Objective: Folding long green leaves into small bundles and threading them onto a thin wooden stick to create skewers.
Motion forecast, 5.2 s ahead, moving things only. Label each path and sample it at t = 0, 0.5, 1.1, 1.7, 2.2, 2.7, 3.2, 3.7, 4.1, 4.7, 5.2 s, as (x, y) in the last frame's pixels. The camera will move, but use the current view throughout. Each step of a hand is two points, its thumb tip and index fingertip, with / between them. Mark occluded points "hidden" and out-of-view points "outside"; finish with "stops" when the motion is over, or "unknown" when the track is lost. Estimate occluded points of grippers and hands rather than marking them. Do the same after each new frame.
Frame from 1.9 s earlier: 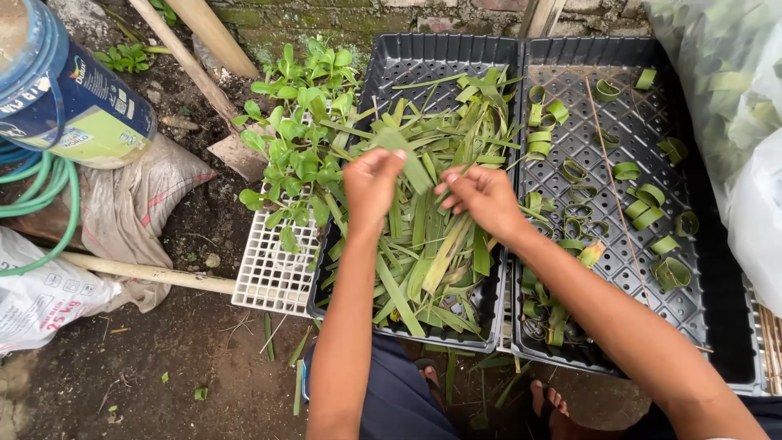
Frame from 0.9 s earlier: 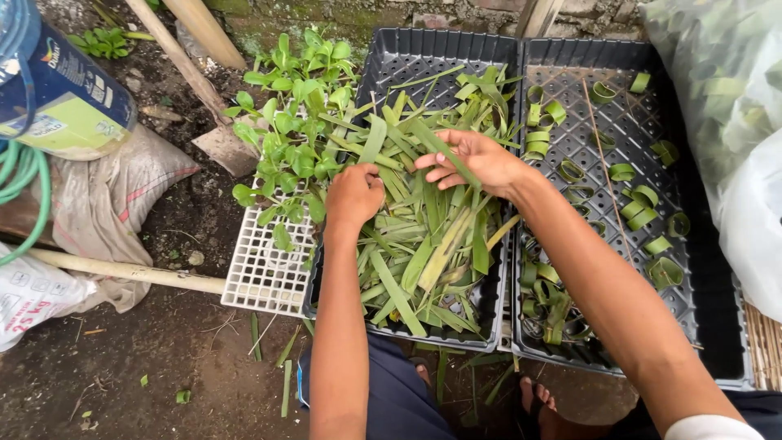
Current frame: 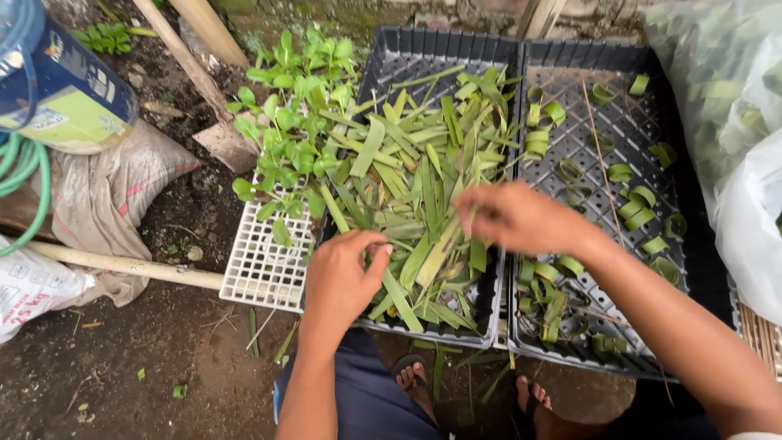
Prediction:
bunch of cut green leaf strips: (422, 196) (419, 199) (425, 168) (417, 146) (427, 148) (427, 154) (416, 178) (407, 160) (419, 141) (419, 173) (422, 174)
left hand: (384, 252)/(388, 245) (401, 261)/(362, 222) (395, 262)/(382, 205) (383, 281)/(385, 273) (396, 197)/(380, 175) (397, 206)/(384, 156) (371, 201)/(365, 179) (352, 182)/(341, 182) (382, 192)/(375, 174) (358, 184)/(350, 160) (413, 210)/(412, 177)
right hand: (472, 228)/(453, 216) (469, 254)/(403, 219) (412, 207)/(392, 203) (431, 82)/(429, 67) (441, 105)/(434, 91) (438, 182)/(443, 128) (420, 168)/(387, 128) (453, 103)/(400, 93) (425, 92)/(416, 75) (441, 92)/(454, 91) (464, 116)/(449, 66)

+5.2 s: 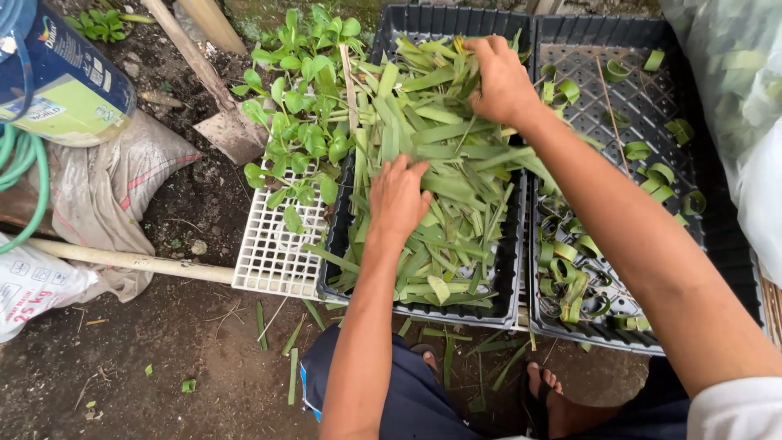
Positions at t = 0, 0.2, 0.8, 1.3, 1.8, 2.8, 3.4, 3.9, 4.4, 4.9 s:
left hand: (428, 196)/(426, 162) (431, 217)/(420, 206) (441, 211)/(405, 179) (439, 202)/(415, 174) (432, 215)/(435, 208) (434, 226)/(421, 188) (430, 212)/(420, 184) (439, 189)/(446, 180) (403, 175)/(407, 166) (385, 161)/(385, 153)
right hand: (480, 97)/(465, 45) (439, 179)/(422, 144) (437, 125)/(450, 110) (474, 84)/(460, 73) (474, 64)/(493, 30) (467, 133)/(458, 128) (472, 132)/(469, 124) (469, 139)/(471, 130) (453, 96)/(451, 91) (415, 134)/(413, 134)

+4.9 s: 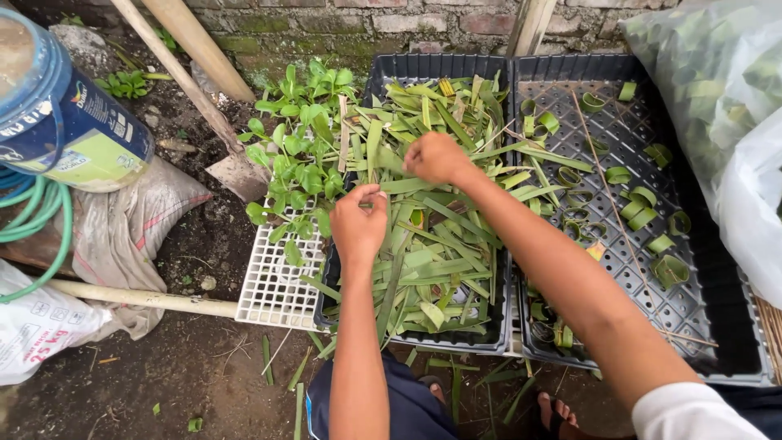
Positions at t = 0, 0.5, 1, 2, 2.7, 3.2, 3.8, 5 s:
green leaf strip for a small loop: (396, 164) (417, 203) (471, 240) (567, 299) (581, 310) (585, 312) (587, 316) (595, 307)
left hand: (378, 197)/(378, 189) (399, 179)/(401, 177) (458, 212)/(461, 215) (561, 285)/(580, 275) (563, 304)/(593, 304) (580, 318)/(592, 309) (574, 305)/(590, 306) (590, 320)/(599, 325)
right hand: (408, 170)/(406, 171) (406, 190)/(403, 189) (489, 278)/(480, 242) (568, 314)/(566, 321) (582, 321)/(581, 332) (585, 318)/(585, 335) (582, 320)/(578, 337) (590, 328)/(591, 325)

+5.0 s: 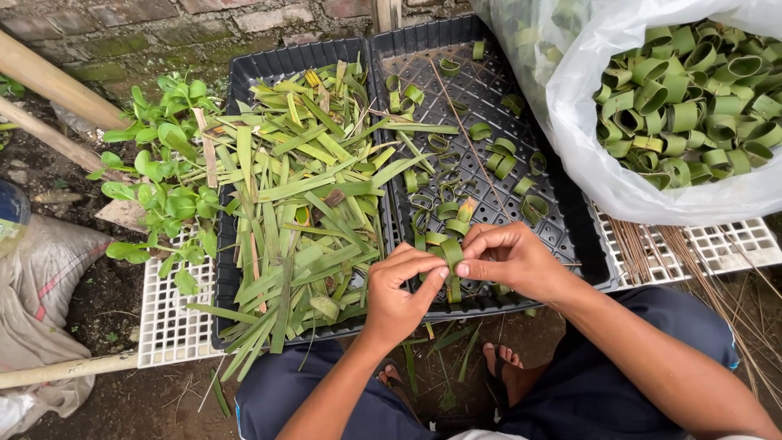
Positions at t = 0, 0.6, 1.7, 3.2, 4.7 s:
green leaf strip for a small loop: (451, 252) (445, 250) (418, 235) (320, 219) (433, 247)
thin wooden stick: (480, 165) (480, 165) (480, 167) (538, 225) (519, 258)
left hand: (443, 265)/(452, 267) (438, 262)/(449, 261) (426, 250)/(428, 239) (327, 234)/(329, 228) (432, 263)/(436, 248)
right hand: (455, 272)/(456, 269) (452, 270)/(453, 265) (494, 203)/(498, 183) (518, 229)/(487, 226) (459, 261)/(456, 258)

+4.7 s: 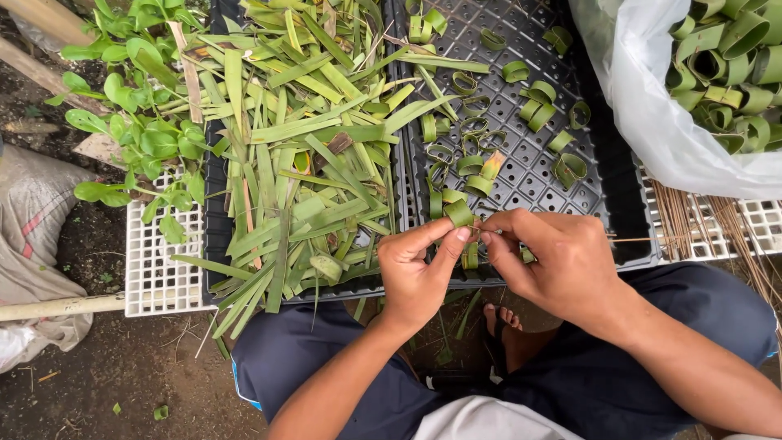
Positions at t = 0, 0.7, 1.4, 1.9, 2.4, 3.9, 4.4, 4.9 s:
green leaf strip for a small loop: (459, 214) (463, 221) (461, 212) (467, 220) (476, 226) (480, 253) (481, 240) (479, 236)
thin wooden stick: (568, 236) (561, 240) (570, 240) (579, 235) (592, 237) (614, 234) (607, 236) (604, 235)
left hand: (457, 233)/(463, 216) (458, 232)/(469, 222) (458, 230)/(468, 208) (471, 235)/(479, 219) (476, 244)/(479, 238) (476, 261)/(478, 264) (480, 263)/(479, 242) (480, 258)/(477, 241)
right hand: (490, 232)/(487, 229) (483, 232)/(479, 239) (485, 231)/(485, 225) (489, 236)/(496, 234) (485, 250)/(485, 237) (488, 263)/(494, 269) (493, 254)/(492, 251) (497, 252)/(493, 245)

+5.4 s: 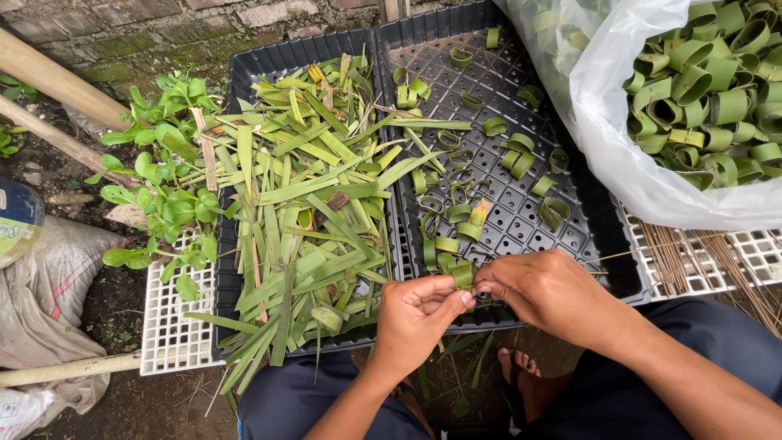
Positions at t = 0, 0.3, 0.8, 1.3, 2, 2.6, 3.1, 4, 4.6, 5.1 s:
green leaf strip for a small loop: (462, 275) (462, 275) (443, 264) (444, 297) (436, 266) (445, 269) (471, 272) (501, 280) stops
thin wooden stick: (574, 264) (574, 266) (563, 261) (576, 293) (624, 313) (657, 300) (744, 244) (696, 253) (600, 226) (593, 230)
left hand: (468, 297)/(465, 285) (470, 294)/(470, 279) (451, 277)/(453, 267) (447, 319)/(450, 315) (433, 279)/(438, 265) (453, 284)/(453, 290) (472, 287)/(478, 276) (470, 249)/(472, 233) (472, 268)/(481, 256) (179, 237)/(245, 187)
right hand: (482, 290)/(483, 289) (480, 291)/(476, 285) (486, 280)/(476, 269) (486, 309)/(471, 305) (489, 302)/(490, 307) (483, 294)/(492, 269) (601, 197)/(596, 182) (564, 215)/(565, 216) (547, 225)/(529, 208) (520, 228)/(516, 213)

